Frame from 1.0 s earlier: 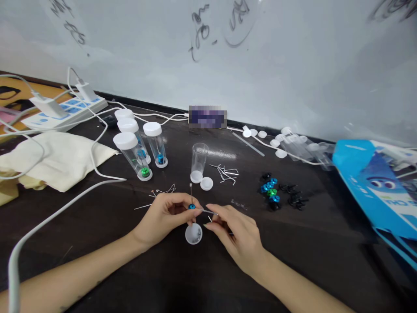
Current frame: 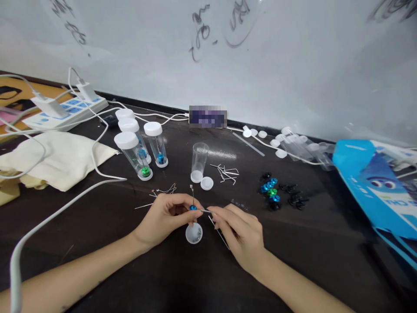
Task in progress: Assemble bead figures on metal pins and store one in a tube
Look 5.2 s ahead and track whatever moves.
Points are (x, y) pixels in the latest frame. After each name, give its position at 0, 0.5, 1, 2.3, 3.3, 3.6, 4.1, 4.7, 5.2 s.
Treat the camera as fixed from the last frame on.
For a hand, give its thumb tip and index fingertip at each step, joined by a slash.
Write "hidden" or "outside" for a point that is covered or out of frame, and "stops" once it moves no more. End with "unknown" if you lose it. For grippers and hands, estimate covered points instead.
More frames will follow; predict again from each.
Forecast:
blue bead figure on metal pin: (193, 208) (191, 206) (192, 208) (196, 208) (196, 211) (188, 197) (186, 196) (193, 207) (193, 209)
small metal hex key: (206, 211) (205, 209) (208, 212) (207, 212) (206, 217) (214, 207) hidden hidden hidden
left hand: (203, 214)/(204, 212) (201, 212)/(203, 210) (202, 212)/(203, 212) (201, 211)/(207, 208) (201, 217)/(203, 213) (196, 197)/(200, 200) (197, 203)/(195, 198) (198, 208)/(202, 202) (199, 217)/(197, 207)
right hand: (218, 217)/(207, 211) (214, 221)/(207, 212) (216, 214)/(210, 209) (217, 219)/(212, 221) (218, 223)/(209, 226) (231, 210)/(223, 214) (201, 140)/(199, 142) (295, 181)/(291, 182) (266, 185)/(263, 188)

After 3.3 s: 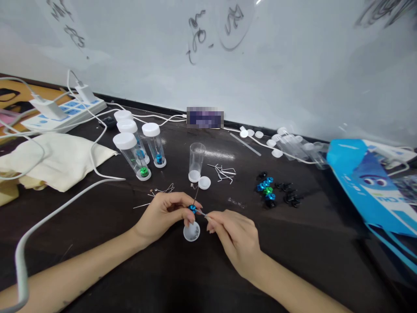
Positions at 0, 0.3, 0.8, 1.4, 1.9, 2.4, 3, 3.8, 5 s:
blue bead figure on metal pin: (193, 209) (185, 196) (183, 194) (190, 204) (190, 206) (189, 202) (193, 204) (197, 216) (199, 223)
small metal hex key: (203, 214) (210, 204) hidden hidden hidden hidden hidden hidden hidden
black round screw-on piece: hidden hidden hidden hidden (258, 182) (207, 203) (206, 203) (209, 223) (207, 228)
left hand: (199, 215)/(200, 211) (193, 195)/(197, 198) (194, 200)/(192, 196) (195, 206)/(199, 199) (196, 214)/(194, 204) (197, 210)/(195, 201) (197, 208)/(199, 200) (201, 226)/(202, 213) (202, 235)/(202, 220)
right hand: (215, 219)/(205, 223) (227, 207)/(219, 211) (197, 140)/(196, 141) (290, 179)/(287, 180) (261, 183)/(258, 186) (210, 206)/(210, 211) (223, 219)/(209, 202) (216, 224)/(211, 220) (214, 233)/(210, 228)

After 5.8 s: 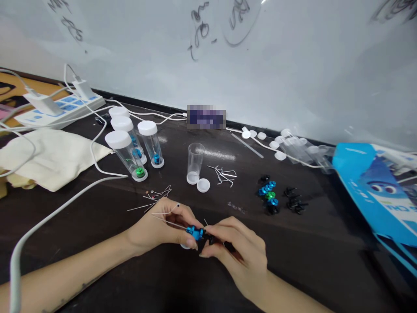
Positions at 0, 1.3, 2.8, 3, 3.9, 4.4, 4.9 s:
blue bead figure on metal pin: (195, 233) (190, 220) (189, 217) (190, 219) (191, 221) (193, 226) (193, 226)
black round screw-on piece: (204, 241) (203, 224) (201, 223) (202, 224) (203, 226) (207, 229) (205, 231)
left hand: (196, 250)/(200, 229) (195, 232)/(197, 220) (192, 226)/(193, 213) (194, 230)/(195, 215) (196, 234)/(197, 219) (197, 240)/(198, 222) (197, 238)/(198, 222)
right hand: (204, 247)/(206, 234) (223, 248)/(206, 219) (225, 251)/(205, 218) (225, 255)/(203, 221) (214, 232)/(208, 239) (206, 238)/(204, 238) (204, 236)/(203, 234)

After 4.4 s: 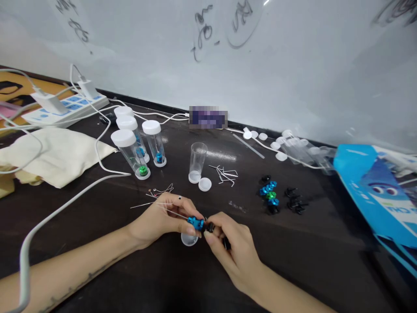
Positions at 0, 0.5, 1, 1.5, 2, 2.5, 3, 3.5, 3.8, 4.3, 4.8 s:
black round screw-on piece: (208, 227) (207, 228) (207, 227) (206, 230) (207, 235) stops
left hand: (199, 236)/(201, 220) (199, 235)/(200, 220) (199, 233)/(201, 220) (200, 236)/(198, 223) (200, 240)/(198, 228) (199, 240)/(198, 228) (199, 241)/(197, 229) (198, 241)/(199, 229) (199, 243)/(199, 230) (199, 240)/(199, 227) (199, 240)/(199, 227)
right hand: (208, 235)/(206, 235) (206, 233)/(205, 232) (209, 231)/(203, 221) (205, 236)/(204, 231) (207, 237)/(206, 242) (204, 240)/(205, 236) (204, 238)/(204, 235) (201, 242)/(205, 240) stops

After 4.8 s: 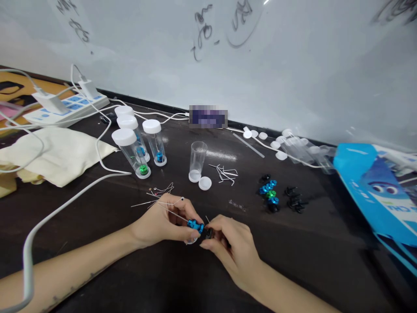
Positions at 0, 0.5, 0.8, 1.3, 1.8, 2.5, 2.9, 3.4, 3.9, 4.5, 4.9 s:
right hand: (202, 238)/(205, 236) (203, 237)/(205, 236) (203, 237)/(205, 235) (208, 235)/(205, 233) (204, 236)/(205, 235) (204, 241)/(207, 242) (207, 238)/(207, 242) (207, 238)/(205, 239) (206, 240)/(207, 242) (204, 241)/(207, 243) (206, 243)/(208, 247)

